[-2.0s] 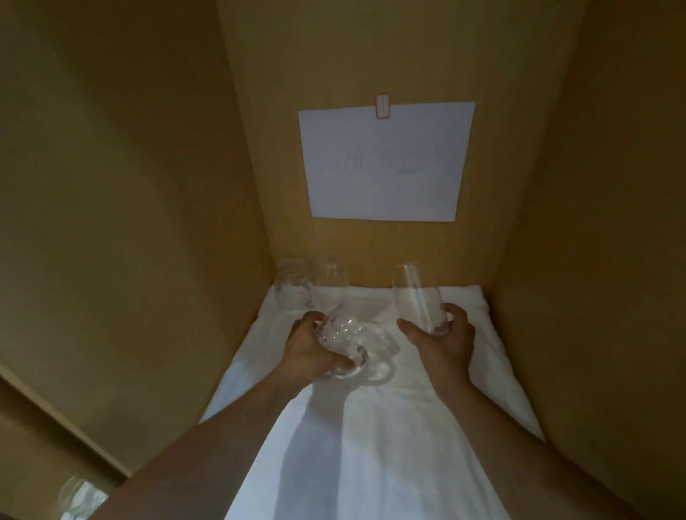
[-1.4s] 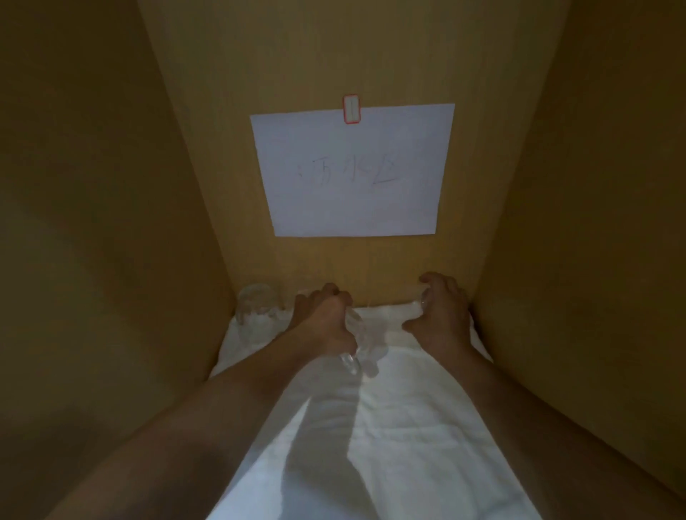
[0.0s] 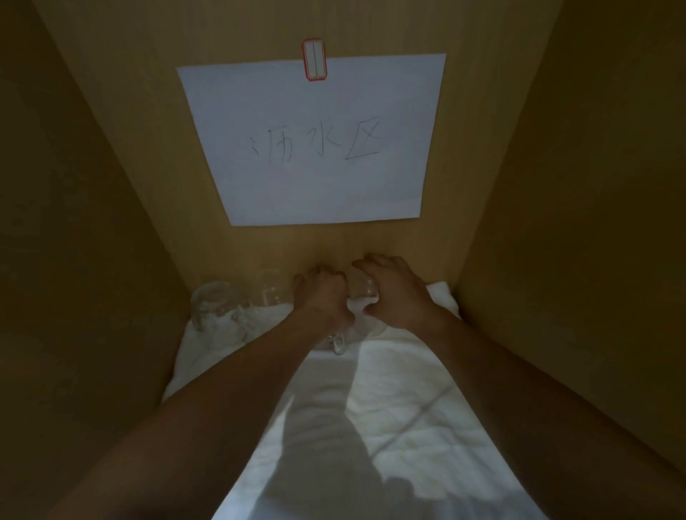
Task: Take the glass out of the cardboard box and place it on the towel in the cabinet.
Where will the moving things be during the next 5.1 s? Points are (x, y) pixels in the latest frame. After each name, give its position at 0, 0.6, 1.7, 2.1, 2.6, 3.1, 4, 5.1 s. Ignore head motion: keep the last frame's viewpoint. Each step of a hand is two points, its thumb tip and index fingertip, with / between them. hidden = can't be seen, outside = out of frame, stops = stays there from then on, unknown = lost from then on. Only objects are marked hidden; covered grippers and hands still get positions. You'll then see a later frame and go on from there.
left hand: (341, 311)/(340, 294) (348, 296)/(335, 264) outside/(238, 488) outside outside outside outside outside
right hand: (362, 310)/(353, 260) (370, 297)/(376, 243) outside/(324, 448) outside outside outside outside outside

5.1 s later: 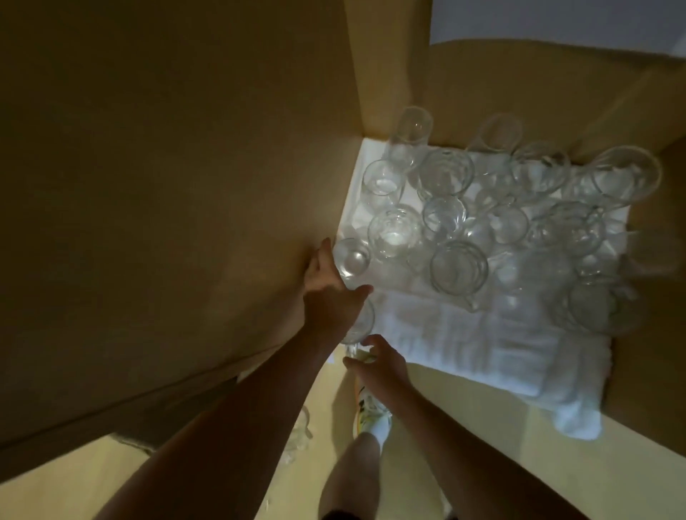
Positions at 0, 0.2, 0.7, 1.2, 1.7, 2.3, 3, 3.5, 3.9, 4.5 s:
tall clear glass tumbler: (352, 258) (352, 255) (354, 259) (378, 252) hidden hidden hidden hidden hidden hidden
dimpled glass mug: (355, 319) (355, 319) (360, 315) (448, 333) hidden hidden hidden hidden hidden hidden
left hand: (373, 299)/(322, 254) (374, 285)/(336, 238) (372, 280)/(348, 247) (415, 292)/(366, 239) unknown
right hand: (341, 360)/(357, 346) (340, 350)/(350, 352) (356, 345)/(351, 355) (454, 372)/(458, 396) unknown

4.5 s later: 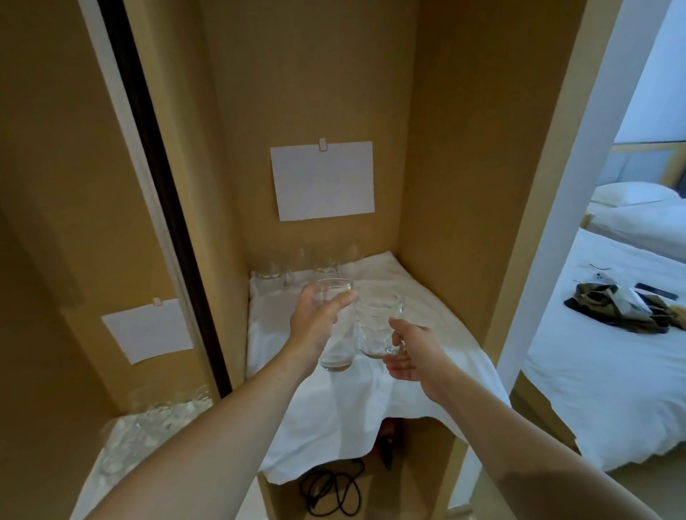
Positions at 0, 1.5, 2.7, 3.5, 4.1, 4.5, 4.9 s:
tall clear glass tumbler: (336, 324) (347, 290) (342, 287) (342, 289) (343, 281) (328, 270) (300, 279)
dimpled glass mug: (379, 324) (380, 296) (382, 259) stops
left hand: (357, 287)/(336, 285) (361, 279)/(342, 269) (356, 269)/(338, 264) (356, 270)/(337, 265) (357, 260)/(338, 255) (339, 256)/(316, 248) (314, 329)/(293, 310)
right hand: (391, 320)/(394, 343) (385, 309)/(384, 292) (382, 259)/(375, 239) (373, 259)/(368, 239) (357, 272)/(347, 284) (344, 262)/(338, 266) (305, 271)/(308, 252)

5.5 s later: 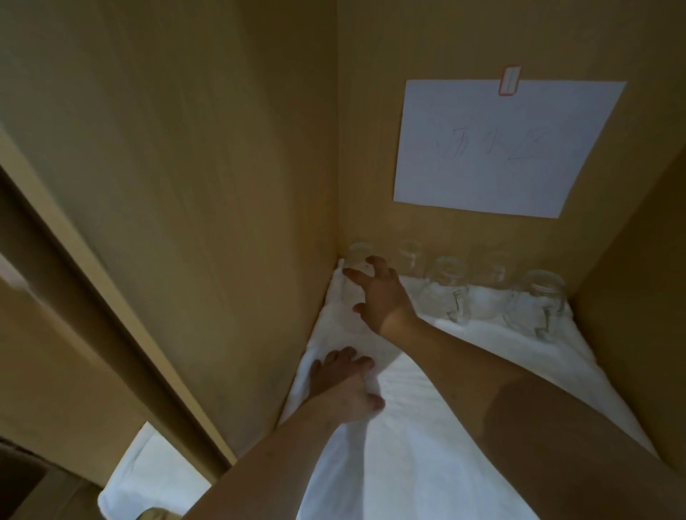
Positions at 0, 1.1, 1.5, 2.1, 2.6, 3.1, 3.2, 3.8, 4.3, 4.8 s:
left hand: (382, 400)/(371, 360) (384, 392)/(373, 363) (415, 428)/(399, 375) outside/(355, 512) outside outside outside (53, 496)/(60, 451) (176, 442)/(175, 422) (236, 435)/(230, 410)
right hand: (355, 307)/(346, 266) (412, 387)/(431, 342) (445, 457)/(469, 399) outside/(418, 505) outside outside outside (99, 517)/(151, 468) (203, 458)/(241, 444) (249, 449)/(292, 451)

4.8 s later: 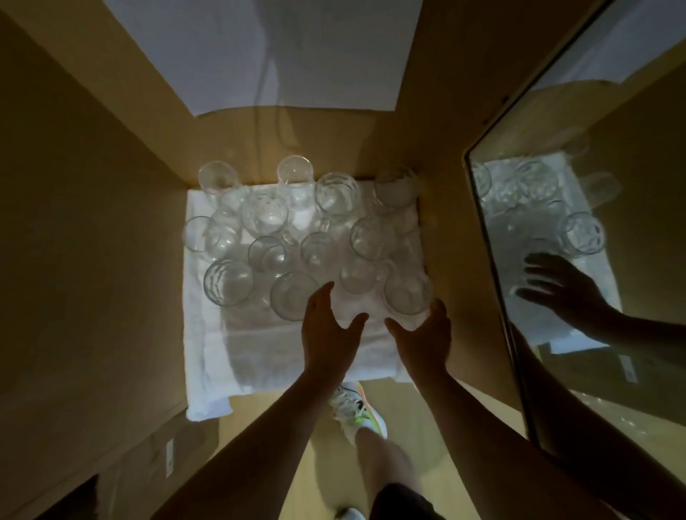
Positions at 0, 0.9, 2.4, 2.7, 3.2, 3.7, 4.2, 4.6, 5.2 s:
tall clear glass tumbler: (360, 274) (352, 289) hidden hidden hidden hidden hidden hidden outside
dimpled glass mug: (407, 291) (407, 300) hidden hidden hidden hidden hidden hidden outside

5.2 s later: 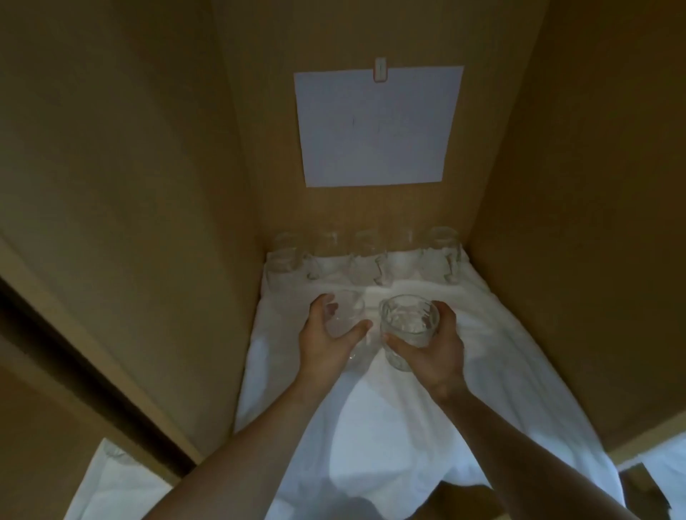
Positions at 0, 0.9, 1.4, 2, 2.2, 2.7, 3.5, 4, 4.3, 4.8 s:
tall clear glass tumbler: (345, 325) (313, 298) (309, 286) (316, 273) stops
dimpled glass mug: (408, 330) (405, 329) (409, 325) (402, 276) (379, 282) (361, 284) (368, 282) (376, 287) stops
left hand: (371, 323)/(337, 296) (361, 331)/(311, 301) (329, 309)/(327, 267) (322, 283)/(339, 245) (323, 281)/(338, 249) (328, 280)/(338, 247) (328, 279)/(337, 232) (359, 306)/(339, 264) (361, 359)/(330, 317) (319, 467)/(281, 418)
right hand: (382, 337)/(428, 302) (389, 367)/(421, 324) (393, 361)/(425, 326) (388, 286)/(411, 247) (365, 286)/(387, 250) (345, 284)/(365, 259) (358, 289)/(368, 242) (369, 311)/(369, 263) (368, 366)/(359, 311) (335, 466)/(320, 391)

